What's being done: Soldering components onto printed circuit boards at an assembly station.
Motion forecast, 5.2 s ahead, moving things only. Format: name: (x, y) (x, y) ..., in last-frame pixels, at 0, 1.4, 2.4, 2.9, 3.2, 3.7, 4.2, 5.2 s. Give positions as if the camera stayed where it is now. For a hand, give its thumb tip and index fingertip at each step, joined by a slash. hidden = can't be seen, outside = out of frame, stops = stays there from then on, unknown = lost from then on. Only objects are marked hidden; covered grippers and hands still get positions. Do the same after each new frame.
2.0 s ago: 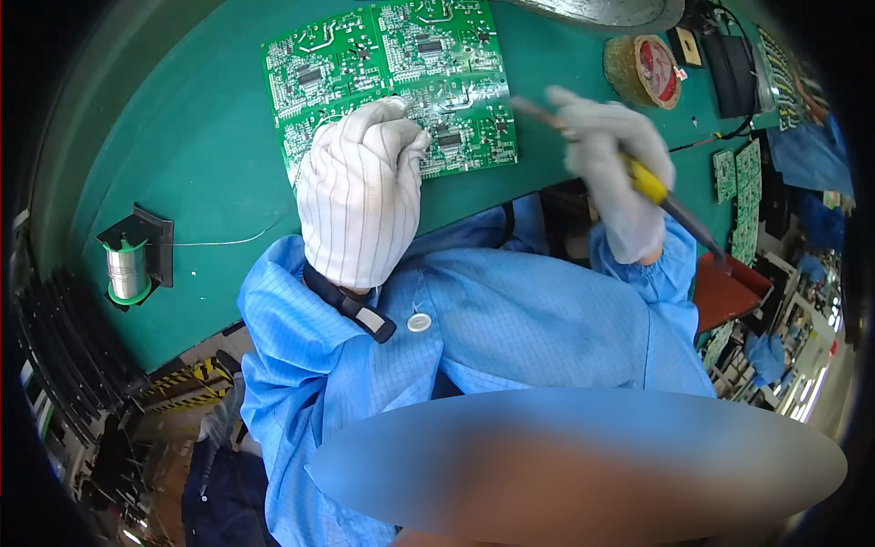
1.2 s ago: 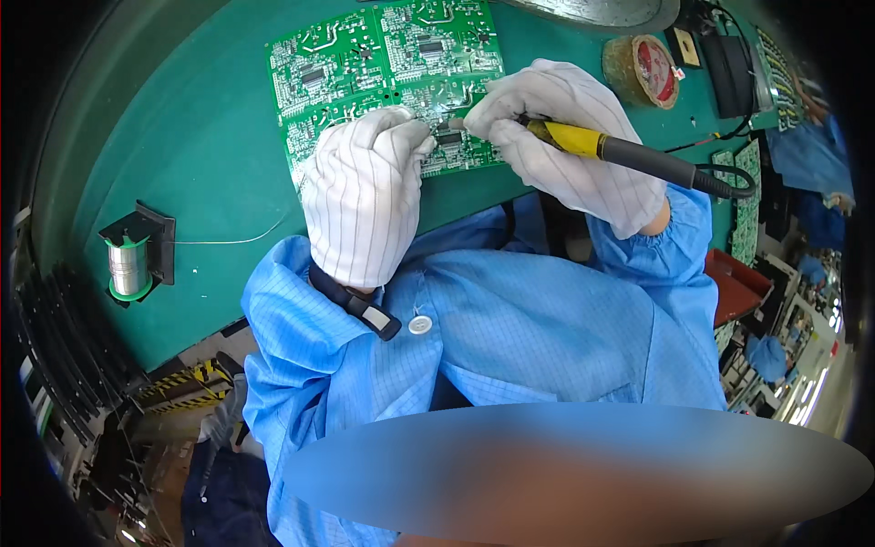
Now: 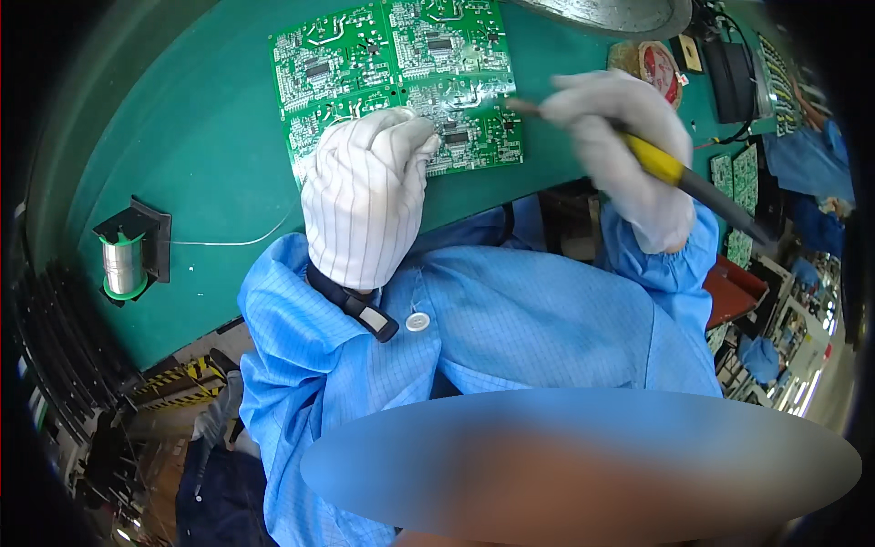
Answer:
yellow and black soldering iron: (656, 161) (622, 152) (588, 154) (614, 159) (701, 187) (614, 143) (575, 130) (690, 183)
thin length of solder wire: (264, 237) (262, 223) stops
right hand: (584, 130)/(569, 109) (548, 133)/(544, 118) (507, 130)/(513, 118) (536, 127)/(535, 115) (677, 129)/(683, 107) (529, 124)/(528, 106) (485, 119)/(506, 106) (688, 140)/(698, 123)

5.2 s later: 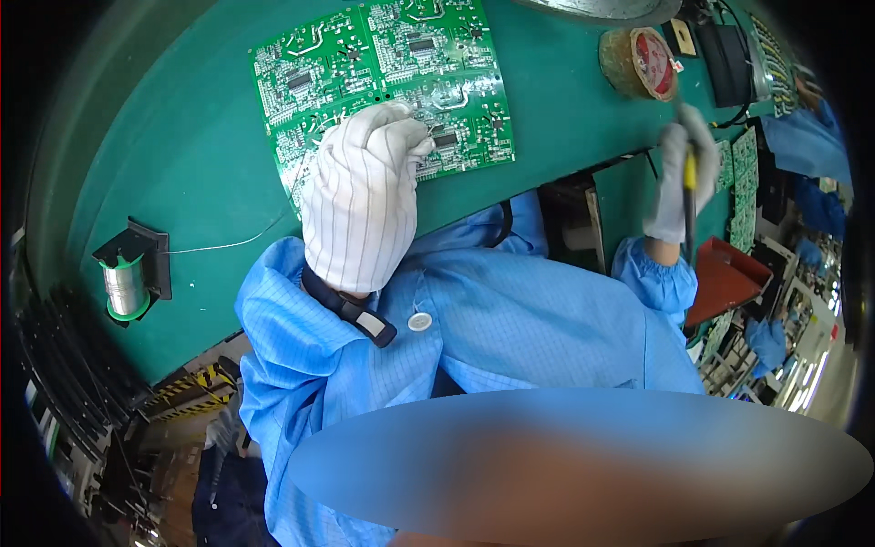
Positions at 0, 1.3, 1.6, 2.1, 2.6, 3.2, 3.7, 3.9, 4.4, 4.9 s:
yellow and black soldering iron: (689, 172) (600, 128) (589, 130) (708, 183) (649, 172) (631, 157) (693, 183) (684, 170) (616, 213) (612, 215)
thin length of solder wire: (257, 237) (257, 228) (257, 228) (226, 260) (247, 253) (251, 258) (264, 257) stops
left hand: (418, 147)/(417, 130) (422, 155)/(425, 132) (423, 154)/(427, 128) (385, 160)/(376, 145) (396, 159)/(393, 139) (392, 153)/(389, 140) stops
right hand: (685, 128)/(695, 110) (533, 111)/(514, 103) (523, 120)/(508, 117) (688, 122)/(673, 96) (609, 135)/(591, 98) (616, 113)/(554, 80) (695, 142)/(681, 103) (681, 140)/(669, 97) (565, 184)/(553, 161) (556, 185)/(550, 162)

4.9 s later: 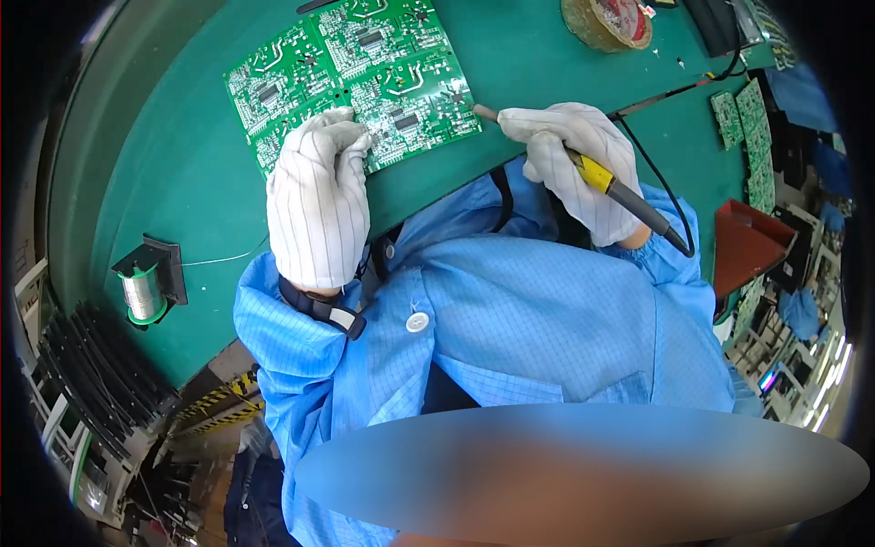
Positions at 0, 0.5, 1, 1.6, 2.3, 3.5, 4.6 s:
yellow and black soldering iron: (593, 172) (586, 183) (665, 123) (615, 125) (576, 103) (591, 101) (590, 151)
green four-board circuit panel: (343, 85) (343, 85) (343, 85) (343, 85) (343, 85) (385, 124) (386, 157)
thin length of solder wire: (250, 253) (245, 255) (249, 252) (243, 256) (256, 187) (168, 215) (168, 215)
left hand: (359, 143)/(355, 133) (358, 144)/(357, 133) (359, 142)/(355, 132) (355, 152)/(354, 141) (240, 207)/(234, 203) (270, 178)/(251, 157) (262, 206)/(328, 183)
right hand: (527, 150)/(516, 126) (516, 160)/(512, 130) (643, 81)/(635, 41) (585, 98)/(560, 66) (529, 87)/(519, 60) (520, 113)/(544, 48) (549, 171)/(545, 101)

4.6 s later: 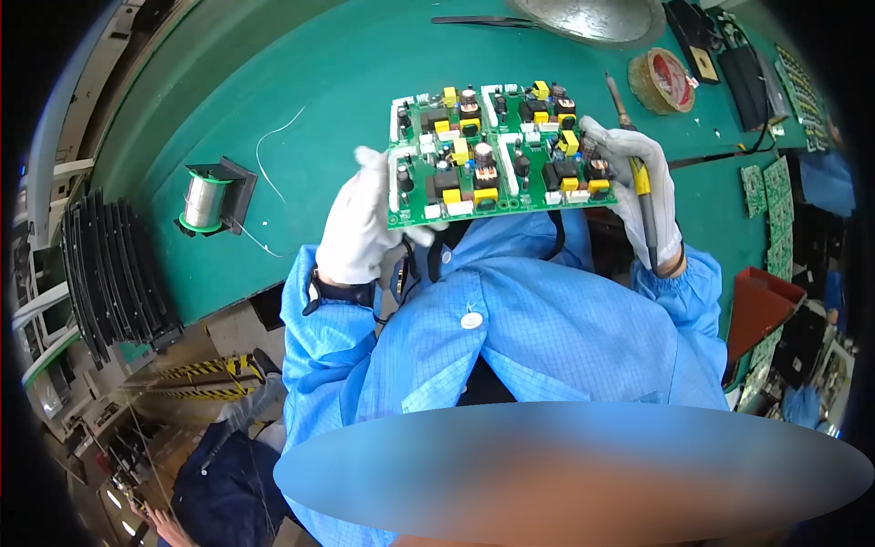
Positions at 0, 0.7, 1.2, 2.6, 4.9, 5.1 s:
yellow and black soldering iron: (640, 178) (630, 141) (630, 142) (655, 169) (657, 169) (644, 170)
green four-board circuit panel: (492, 144) (530, 131) (517, 131) (484, 123) (299, 28) (309, 4)
left hand: (376, 151)/(426, 161) (448, 179)/(489, 113) (459, 178)/(470, 116) (407, 173)/(413, 145) (198, 105)/(222, 90) (246, 35)/(272, 37)
right hand: (608, 187)/(611, 137) (601, 129)/(602, 103) (598, 132)/(606, 106) (619, 161)/(629, 120) (619, 147)/(619, 132) (610, 159)/(612, 142)

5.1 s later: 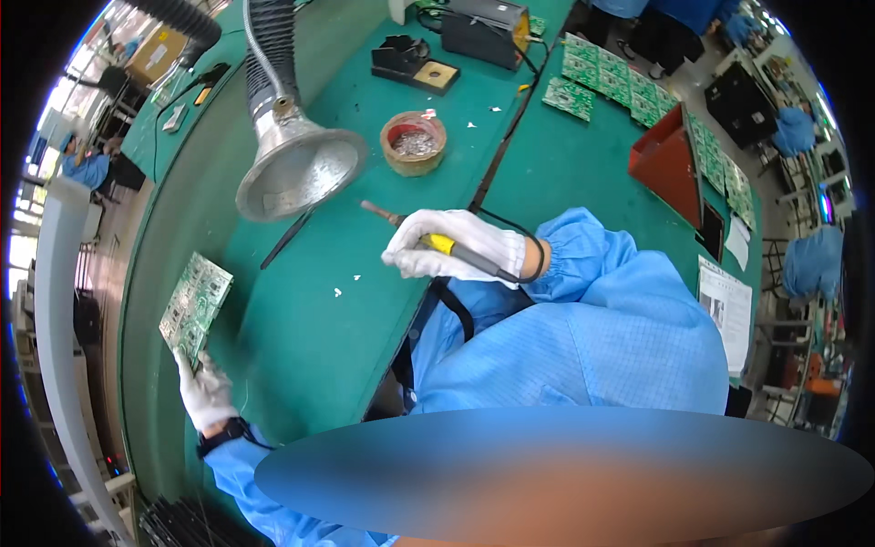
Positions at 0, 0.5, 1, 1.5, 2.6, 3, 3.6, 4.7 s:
yellow and black soldering iron: (440, 243) (493, 205) (464, 14) (480, 31) hidden hidden hidden hidden
green four-board circuit panel: (193, 309) (188, 240) stops
left hand: (176, 353)/(192, 344) (153, 304)/(158, 287) (284, 426)/(243, 409) (291, 429)/(278, 418) (297, 425)/(283, 410) (296, 412)/(280, 413) (468, 498)/(460, 506) (500, 469)/(502, 467)
right hand: (410, 268)/(402, 254) (458, 205)/(433, 199) (429, 21)/(449, 22) (477, 30)/(464, 24) (294, 416)/(297, 411) (311, 522)/(301, 522) (286, 489)/(288, 511) (268, 482)/(271, 499)

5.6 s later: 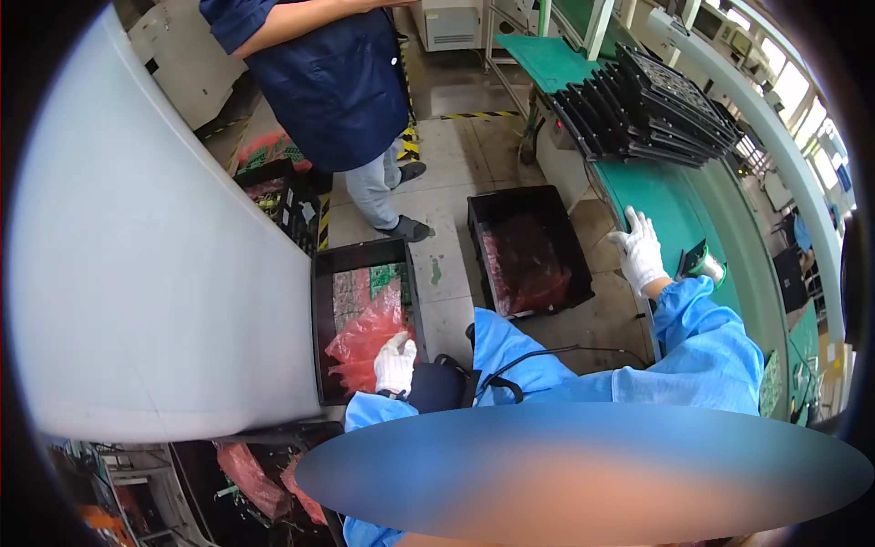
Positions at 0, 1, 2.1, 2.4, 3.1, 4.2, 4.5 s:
crumpled red bubble wrap: (364, 345) (364, 345) (356, 359) (377, 384) (379, 380) (413, 341) (394, 344)
green four-board circuit panel: (384, 278) (384, 278) (384, 278) (384, 278) (383, 276) (748, 183) (739, 177)
left hand: (409, 344)/(403, 336) (439, 349)/(434, 338) (373, 322)/(364, 318) (403, 368)/(398, 368) (382, 351)/(381, 352) (403, 295)/(394, 292) (403, 313)/(393, 308)
right hand: (628, 249)/(614, 238) (638, 240)/(627, 231) (402, 365)/(402, 365) (410, 379)/(410, 384) (408, 275)/(404, 279) (779, 224)/(774, 220) (762, 227)/(741, 216)

